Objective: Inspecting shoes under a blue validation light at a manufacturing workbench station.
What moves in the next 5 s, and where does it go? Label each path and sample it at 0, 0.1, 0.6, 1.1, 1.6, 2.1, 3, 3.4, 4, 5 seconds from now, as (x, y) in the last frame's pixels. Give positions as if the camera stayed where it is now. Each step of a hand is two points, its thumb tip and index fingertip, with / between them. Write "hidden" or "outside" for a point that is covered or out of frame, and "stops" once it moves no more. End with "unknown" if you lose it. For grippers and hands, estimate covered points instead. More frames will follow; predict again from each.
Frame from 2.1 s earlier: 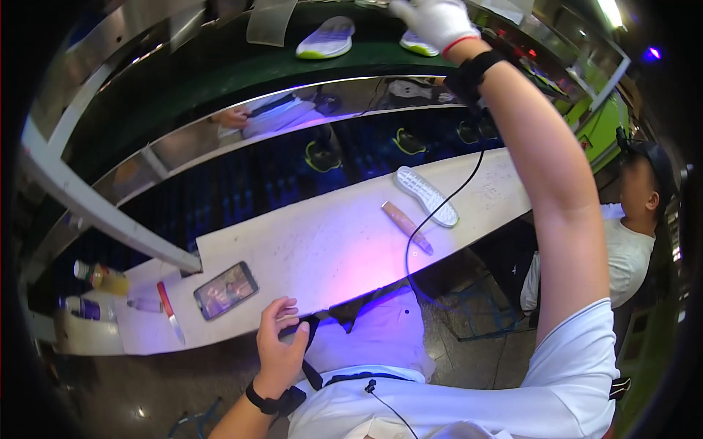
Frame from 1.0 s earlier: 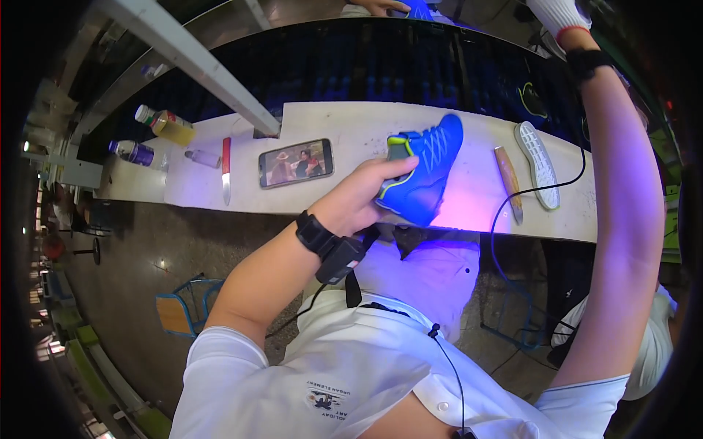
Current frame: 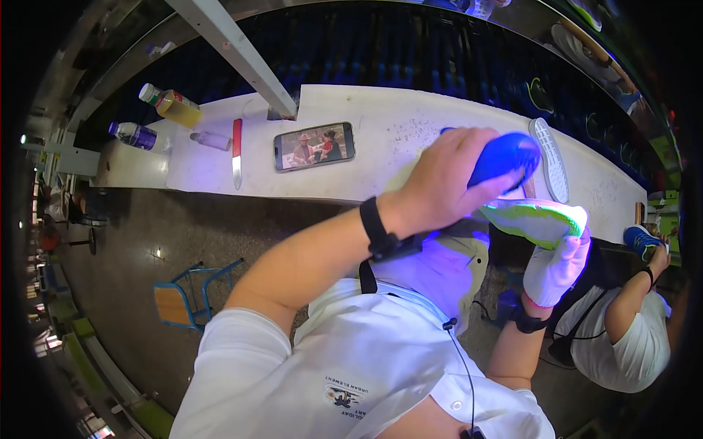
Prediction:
blue shoe upper on a last: (500, 162) (492, 180) (483, 196) (479, 214) (463, 204) (406, 202) (382, 202) (412, 212) (490, 224) (503, 215)
white and lime green sole: (535, 219) (538, 217) (479, 237) (465, 254) (444, 257) (374, 245) (379, 239) (392, 253) (500, 270) (494, 244)
left hand: (509, 184)/(497, 140) (499, 202)/(492, 156) (461, 230)/(473, 219) (462, 272)/(442, 239) (466, 260)/(469, 213) (400, 271)/(398, 205) (373, 247)/(352, 181) (389, 250)/(393, 183) (468, 268)/(468, 239) (478, 236)/(489, 214)
right hand: (576, 241)/(572, 212) (577, 234)/(572, 207) (508, 248)/(511, 233) (487, 265)/(504, 247) (447, 264)/(486, 251) (409, 242)/(430, 224) (394, 230)/(412, 219) (417, 237)/(447, 223) (484, 290)/(521, 233) (547, 244)/(531, 226)

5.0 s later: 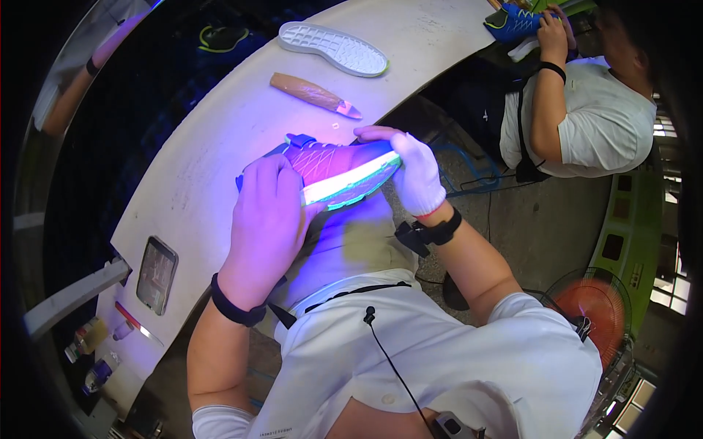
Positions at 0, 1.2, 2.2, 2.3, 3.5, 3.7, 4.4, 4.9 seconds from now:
blue shoe upper on a last: (316, 165) (211, 201) (274, 182) (297, 192) hidden hidden hidden hidden
white and lime green sole: (349, 183) (233, 168) (296, 145) (315, 154) hidden hidden hidden hidden
blue shoe upper on a last: (223, 40) (223, 40) (223, 40) (223, 40) (223, 40) (223, 40) (185, 74) (216, 133)
left hand: (314, 208)/(296, 187) (257, 231)/(197, 168) (308, 210)/(244, 154) (316, 227)/(264, 165) (262, 316)/(158, 298) (231, 298)/(168, 270) (202, 53)/(201, 67) (197, 143)/(212, 121)
right hand: (398, 136)/(365, 134) (207, 181)/(182, 135) (272, 130)/(221, 121) (307, 145)/(228, 116) unknown

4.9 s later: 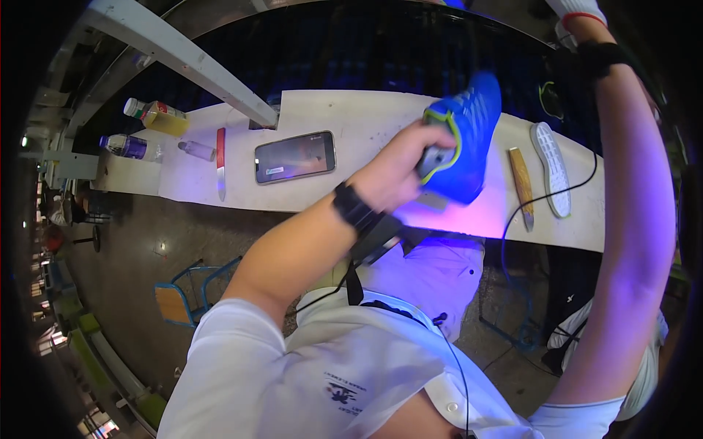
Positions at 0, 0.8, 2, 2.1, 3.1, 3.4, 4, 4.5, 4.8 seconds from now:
blue shoe upper on a last: (461, 140) (412, 156) (460, 232) (462, 239) (440, 231) (415, 224) (370, 214) (390, 224) (467, 236)
white and lime green sole: hidden (535, 236) (449, 268) (450, 274) (403, 263) (374, 264) (362, 246) (374, 270) (481, 283)
left hand: (452, 133)/(466, 131) (476, 173)/(459, 151) (436, 296)/(417, 250) (432, 298)/(412, 254) (380, 260)/(383, 221) (382, 284)/(381, 231) (348, 263)/(335, 184) (357, 268)/(368, 199) (424, 285)/(442, 245)

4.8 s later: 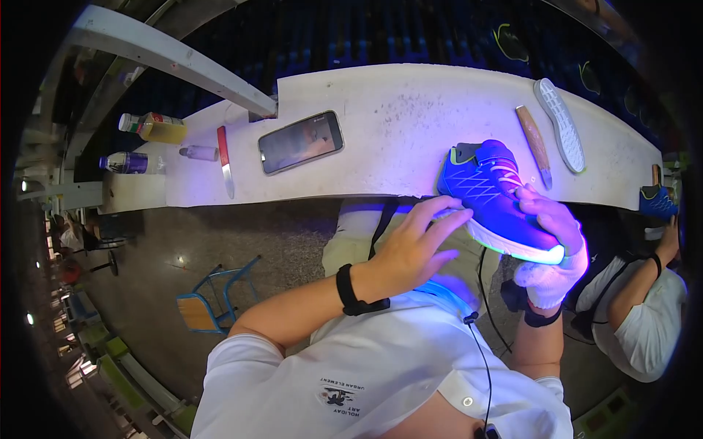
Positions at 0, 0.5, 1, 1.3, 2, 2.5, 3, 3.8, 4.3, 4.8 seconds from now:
blue shoe upper on a last: (494, 198) (521, 197) (512, 179) (505, 172) (483, 126) (464, 120) (540, 181) (415, 169) hidden hidden
white and lime green sole: (514, 246) (529, 234) (517, 209) (502, 200) (527, 131) (514, 114) (564, 175) (421, 206) hidden hidden
left hand: (453, 256)/(469, 211) (501, 237)/(496, 212) (475, 203)/(486, 179) (472, 197)/(481, 176) (478, 165)/(487, 99) (469, 146)/(456, 97) (511, 216)/(523, 143) (399, 213)/(394, 152) outside outside
right hand: (502, 295)/(537, 215) (528, 258)/(549, 201) (547, 222)/(543, 197) (520, 218)/(528, 204) (517, 91)/(502, 60) (521, 62)/(490, 57) (596, 174)/(547, 116) (445, 208)/(468, 150) (622, 55)/(605, 15) unknown

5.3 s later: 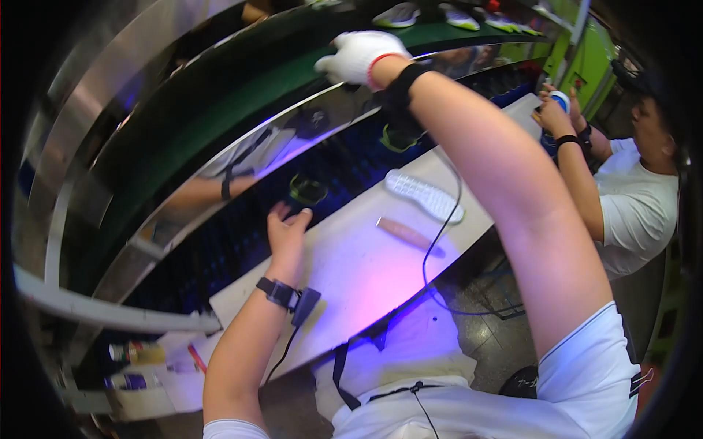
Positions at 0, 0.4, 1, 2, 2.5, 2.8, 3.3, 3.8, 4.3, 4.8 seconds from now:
blue shoe upper on a last: (308, 191) (288, 194) (324, 286) (328, 281) (321, 282) (321, 284) (316, 272) (343, 303) (357, 322) (357, 340)
white and lime green sole: hidden hidden hidden hidden (384, 22) (394, 44) (420, 272) (414, 289) (376, 342) (376, 366)
left hand: (307, 213)/(285, 204) (299, 187)/(281, 199) (317, 311)/(290, 287) (337, 311)/(314, 289) (333, 309)/(311, 289) (330, 311)/(308, 290) (359, 250)/(338, 247) (356, 319)/(323, 299) (361, 365)/(344, 352) (365, 387)/(335, 372)
right hand: (324, 66)/(343, 51) (338, 41)/(360, 35) (396, 19)/(404, 12) (395, 23)/(406, 16) (391, 17)/(393, 14) (439, 50)/(431, 38) (460, 238)/(453, 227) (450, 297)/(444, 266) (387, 348)/(394, 323) (380, 370)/(396, 343)

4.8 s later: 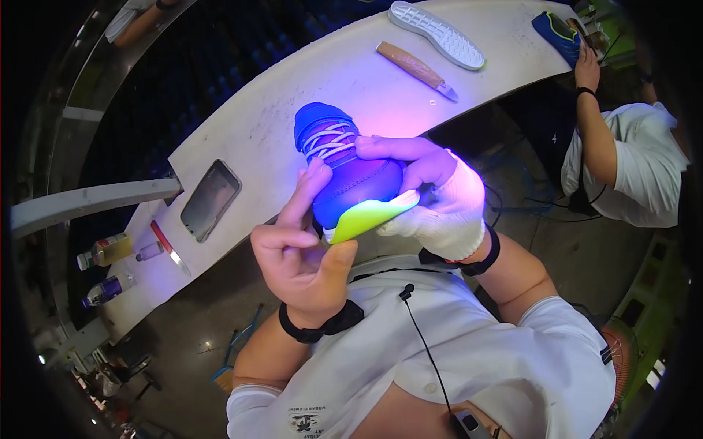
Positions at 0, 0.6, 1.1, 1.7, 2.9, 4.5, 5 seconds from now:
blue shoe upper on a last: (346, 170) (300, 186) (275, 200) (287, 196) (420, 126) (294, 121) (347, 86)
white and lime green sole: (371, 216) (308, 233) (293, 236) (303, 241) (445, 152) (357, 67) (378, 66)
left hand: (353, 249)/(310, 223) (328, 248)/(292, 195) (274, 263)/(245, 206) (291, 258)/(256, 182) (399, 168)/(387, 142) (321, 146)/(291, 95) (387, 118)/(326, 64)
right hand: (376, 225)/(403, 184) (336, 217)/(344, 188) (320, 218)/(330, 184) (329, 204)/(330, 169) (484, 144)/(473, 121) (357, 2)/(323, 22) (349, 32)/(324, 41)

